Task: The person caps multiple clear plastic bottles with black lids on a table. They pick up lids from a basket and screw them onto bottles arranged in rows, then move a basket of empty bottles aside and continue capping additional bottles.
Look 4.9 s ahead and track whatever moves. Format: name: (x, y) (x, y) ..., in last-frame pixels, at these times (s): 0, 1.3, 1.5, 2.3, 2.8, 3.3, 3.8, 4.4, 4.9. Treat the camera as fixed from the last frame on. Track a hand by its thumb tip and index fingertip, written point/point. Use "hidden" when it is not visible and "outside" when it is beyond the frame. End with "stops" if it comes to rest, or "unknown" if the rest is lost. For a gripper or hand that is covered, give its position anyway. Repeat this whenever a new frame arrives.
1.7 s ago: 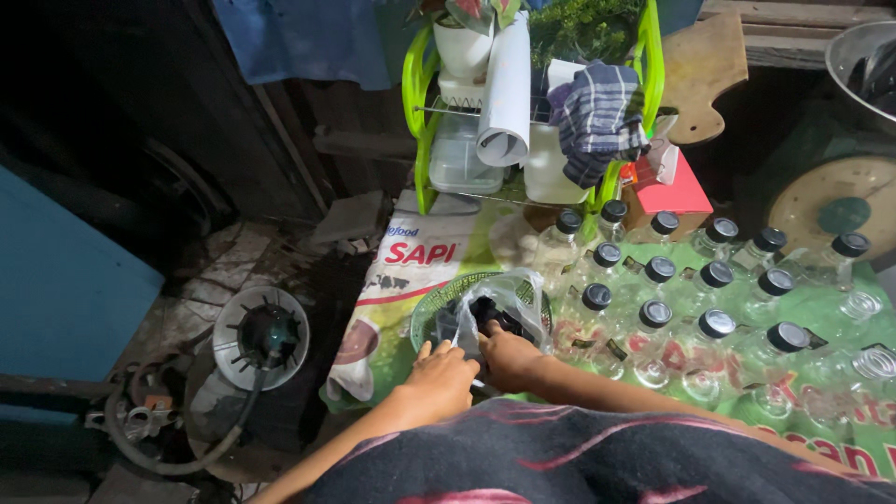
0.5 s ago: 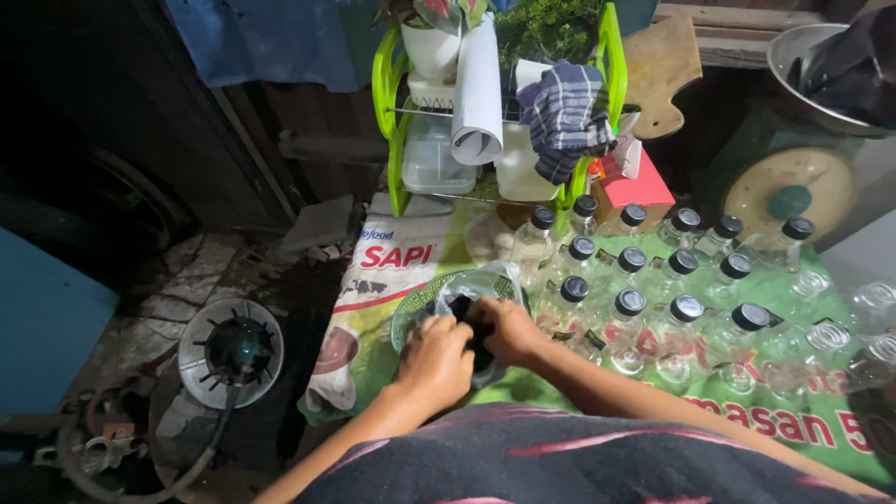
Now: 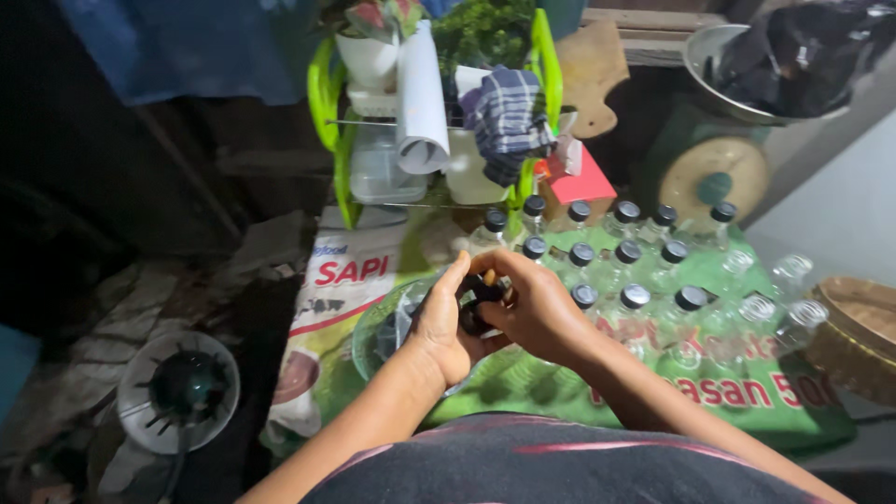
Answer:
black bottle cap: hidden hidden outside (861, 377) (814, 321) (874, 273) (813, 302) (780, 315) (774, 316)
black bottle cap: (477, 308) (821, 402) (840, 424) (789, 380) (760, 330) (744, 304) (732, 298) (714, 299) (708, 300)
left hand: (461, 253)/(492, 273) (820, 348)/(825, 375) (832, 365)/(845, 388) (773, 333)/(791, 337) (761, 293)/(771, 294) (755, 279)/(743, 271) (745, 267)/(730, 271) (724, 267)/(712, 270) (718, 267)/(707, 270)
right hand: (486, 312)/(474, 271) (865, 412)/(855, 365) outside/(884, 381) (875, 360)/(829, 344) (829, 303)/(791, 292) (865, 276)/(855, 263) (798, 319)/(792, 286) (774, 332)/(761, 303) (769, 331)/(754, 304)

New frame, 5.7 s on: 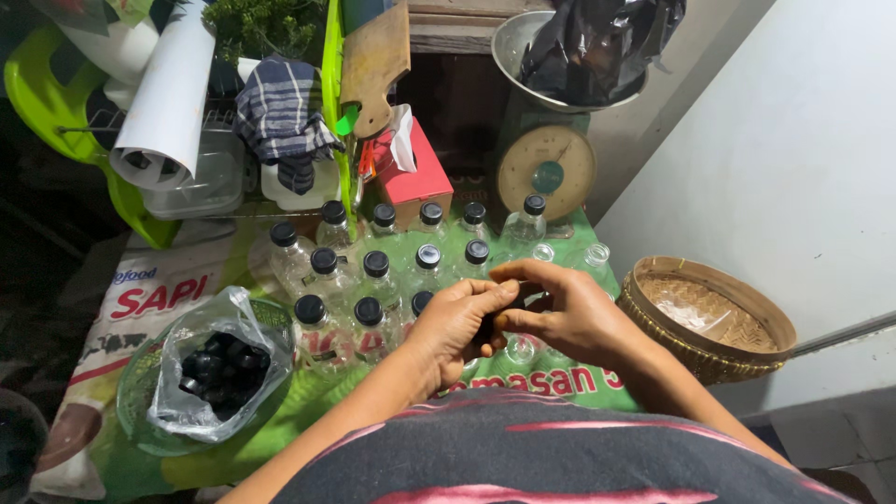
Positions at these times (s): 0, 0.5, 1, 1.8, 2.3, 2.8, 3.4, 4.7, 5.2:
black bottle cap: (526, 293) (540, 298) (622, 284) (601, 297) hidden hidden (604, 289) stops
black bottle cap: (484, 328) (482, 334) (498, 325) (504, 310) (506, 306) (501, 298) (562, 236) (550, 246) (548, 240)
left hand: (512, 284)/(506, 293) (501, 297)/(500, 305) (510, 339)/(515, 314) (513, 321)/(510, 315) (516, 324)/(510, 300) (509, 328)/(501, 294) (510, 318)/(496, 289) (470, 313)/(458, 294) (444, 383)/(427, 351)
right hand: (502, 317)/(493, 274) (516, 310)/(529, 289) (606, 292)/(626, 275) (588, 310)/(596, 282) (579, 288)/(588, 266) (506, 313)/(501, 298) (554, 249)/(561, 227) (523, 269)/(524, 239) (460, 390)/(456, 341)

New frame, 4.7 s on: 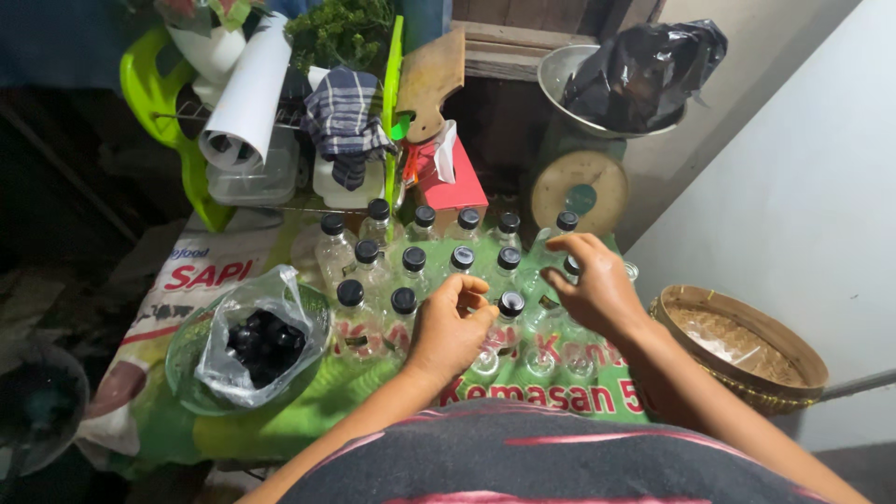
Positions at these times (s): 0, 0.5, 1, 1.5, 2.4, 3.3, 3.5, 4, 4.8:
black bottle cap: hidden hidden hidden hidden hidden (337, 299) (369, 302) (612, 242) (650, 260)
left hand: (494, 309)/(484, 291) (466, 368)/(452, 336) (400, 398)/(381, 371) (302, 355)/(298, 327) (293, 362)/(276, 372) (326, 291)/(333, 279) (356, 296)/(357, 285) (486, 287)/(484, 276) (593, 292)/(585, 280)
right hand: (547, 274)/(550, 246) (481, 371)/(481, 327) (431, 402)/(424, 359) (320, 350)/(318, 318) (295, 322)/(297, 305) (309, 313)/(312, 278) (343, 314)/(357, 281) (598, 252)/(617, 232) (639, 274)/(643, 246)

